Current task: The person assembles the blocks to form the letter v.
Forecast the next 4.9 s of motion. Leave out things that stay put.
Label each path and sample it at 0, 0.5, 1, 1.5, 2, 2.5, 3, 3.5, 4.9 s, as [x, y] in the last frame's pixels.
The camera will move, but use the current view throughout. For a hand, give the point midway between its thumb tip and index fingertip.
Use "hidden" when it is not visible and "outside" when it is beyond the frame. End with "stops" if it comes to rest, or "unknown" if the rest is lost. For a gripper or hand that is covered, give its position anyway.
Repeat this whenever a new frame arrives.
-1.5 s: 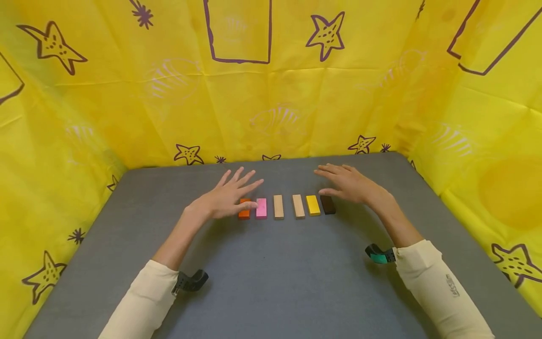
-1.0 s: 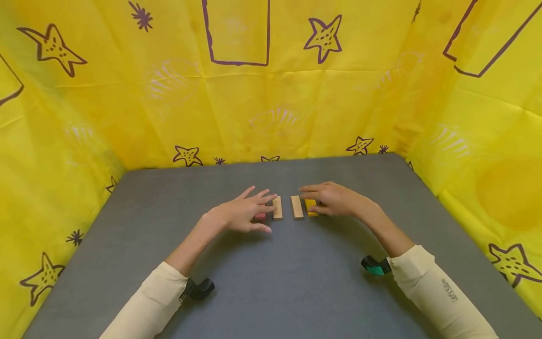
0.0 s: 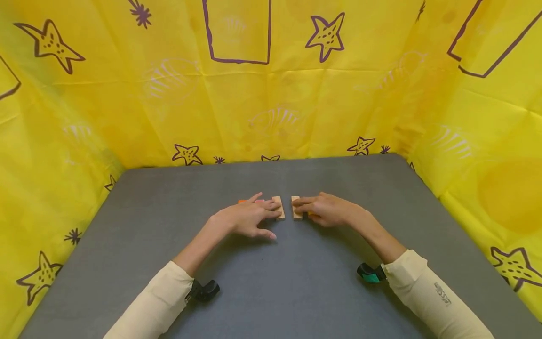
right hand: [299, 215] [296, 217] [297, 217] [296, 217] [296, 217] [297, 218] [297, 217] [296, 217] [310, 211]

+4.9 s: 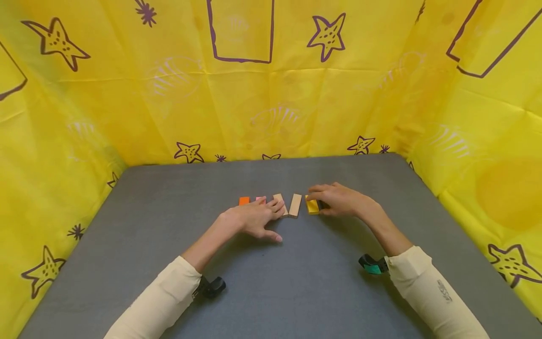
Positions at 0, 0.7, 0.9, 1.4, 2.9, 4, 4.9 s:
yellow block: [313, 204] [312, 205] [312, 205] [313, 205] [300, 184] stops
right hand: [311, 208] [310, 211] [309, 211] [310, 210] [295, 187] [297, 190] [297, 192]

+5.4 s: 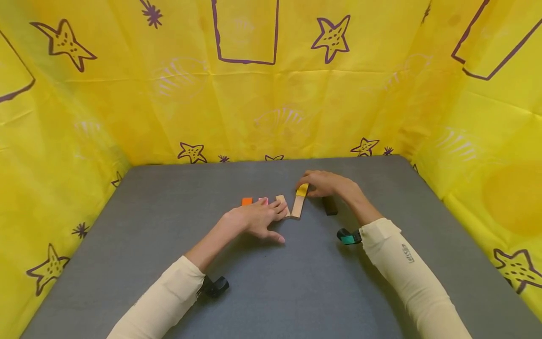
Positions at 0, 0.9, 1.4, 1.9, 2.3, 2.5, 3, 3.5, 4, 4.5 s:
dark brown block: [329, 205] [329, 205] [329, 205] [329, 205] [329, 205] [329, 206] [330, 206] [328, 205] [324, 200] [318, 188]
right hand: [300, 194] [307, 191] [318, 198] [324, 206] [326, 211] [327, 211] [327, 211] [326, 209] [322, 205] [315, 191]

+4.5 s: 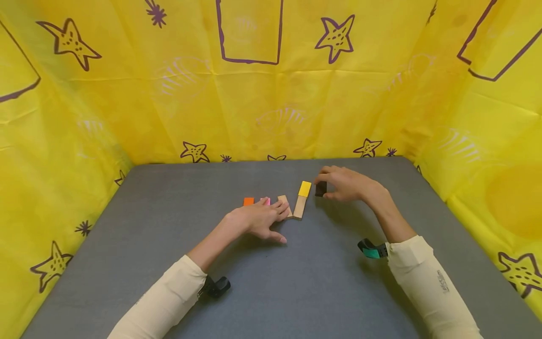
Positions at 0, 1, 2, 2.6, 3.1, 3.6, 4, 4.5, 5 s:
dark brown block: [321, 188] [310, 173] stops
right hand: [317, 192] [306, 174] [308, 176] [306, 178] [305, 179] [306, 179] [306, 180] [306, 179] [311, 188]

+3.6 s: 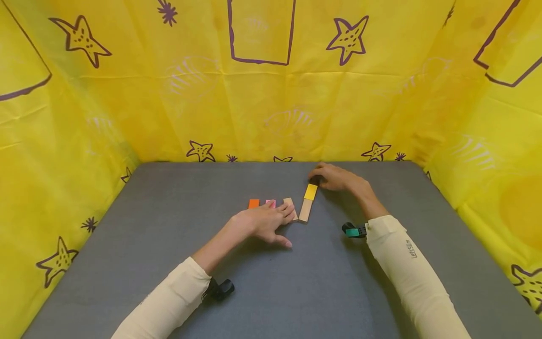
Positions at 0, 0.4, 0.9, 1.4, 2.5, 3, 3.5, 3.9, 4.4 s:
right hand: [313, 182] [313, 183] [313, 181] [318, 191] stops

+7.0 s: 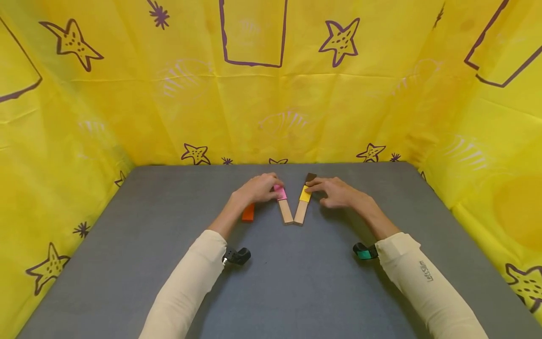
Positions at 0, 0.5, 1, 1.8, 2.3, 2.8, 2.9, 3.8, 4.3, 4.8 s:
left hand: [280, 192] [280, 194] [280, 193] [280, 192] [280, 193] [280, 189] [278, 187] [252, 208] [249, 216] [248, 216]

